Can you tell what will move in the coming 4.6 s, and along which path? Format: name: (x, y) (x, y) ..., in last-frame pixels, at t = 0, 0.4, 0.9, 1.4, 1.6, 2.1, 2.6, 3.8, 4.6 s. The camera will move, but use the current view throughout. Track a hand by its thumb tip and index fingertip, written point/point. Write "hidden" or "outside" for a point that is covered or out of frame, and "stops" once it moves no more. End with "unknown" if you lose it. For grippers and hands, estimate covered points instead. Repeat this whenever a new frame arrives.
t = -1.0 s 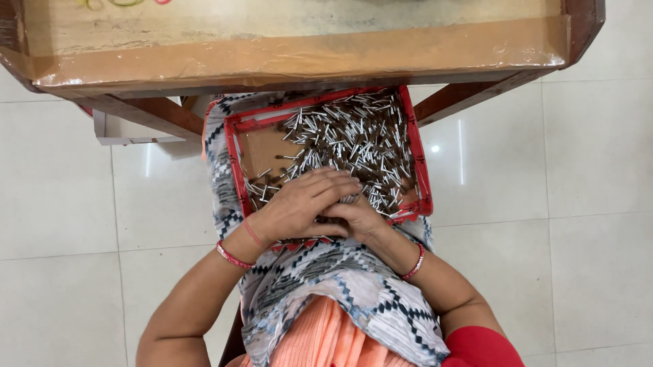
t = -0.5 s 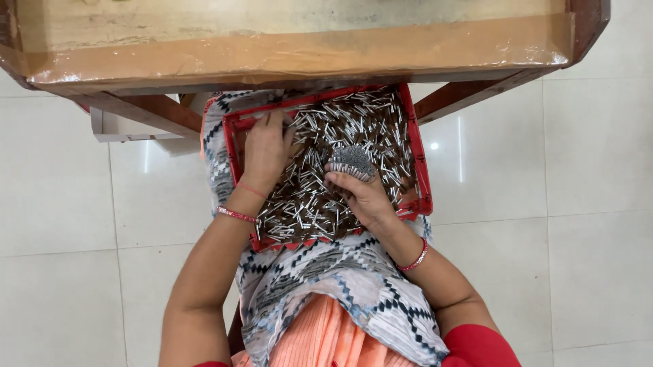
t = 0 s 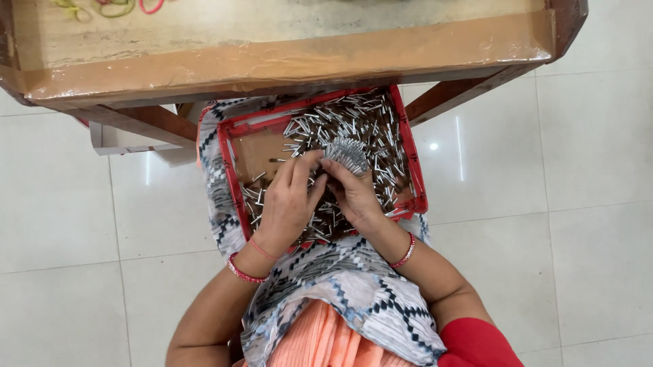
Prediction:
bundle of small metal-stemmed brushes: (346, 157) (347, 157) (343, 160) (337, 163) (335, 162) (339, 181) hidden (350, 163) (345, 169)
left hand: (322, 178)/(319, 152) (306, 171)/(304, 162) (318, 168)/(320, 159) (312, 170)/(314, 147) (317, 169)/(316, 146) (330, 212)/(349, 169) (330, 240)/(348, 207) (294, 145)/(294, 132) (330, 201)/(338, 155)
right hand: (332, 165)/(331, 157) (334, 167)/(331, 158) (327, 175)/(327, 159) (323, 176)/(324, 159) (324, 176)/(322, 161) (315, 195)/(314, 167) (321, 227)/(313, 202) (336, 172)/(338, 162) (330, 185)/(329, 160)

